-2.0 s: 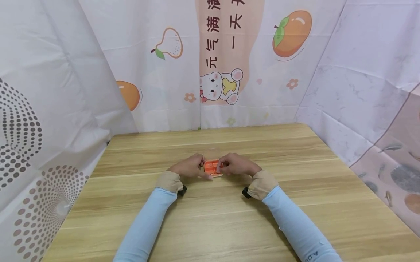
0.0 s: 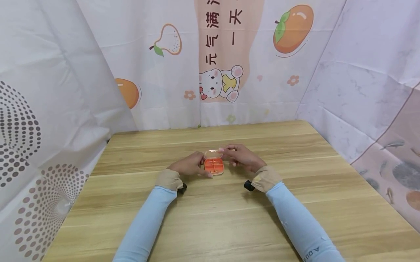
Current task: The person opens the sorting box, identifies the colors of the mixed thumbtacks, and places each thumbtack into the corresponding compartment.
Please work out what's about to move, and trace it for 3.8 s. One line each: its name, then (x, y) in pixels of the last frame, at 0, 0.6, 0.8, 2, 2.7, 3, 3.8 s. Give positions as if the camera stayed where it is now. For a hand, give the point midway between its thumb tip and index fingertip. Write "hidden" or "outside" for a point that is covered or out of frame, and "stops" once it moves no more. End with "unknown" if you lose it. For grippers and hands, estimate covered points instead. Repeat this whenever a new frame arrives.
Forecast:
right hand: (224, 152) (224, 155) (224, 155) (224, 160) (224, 165) (224, 166) (225, 169)

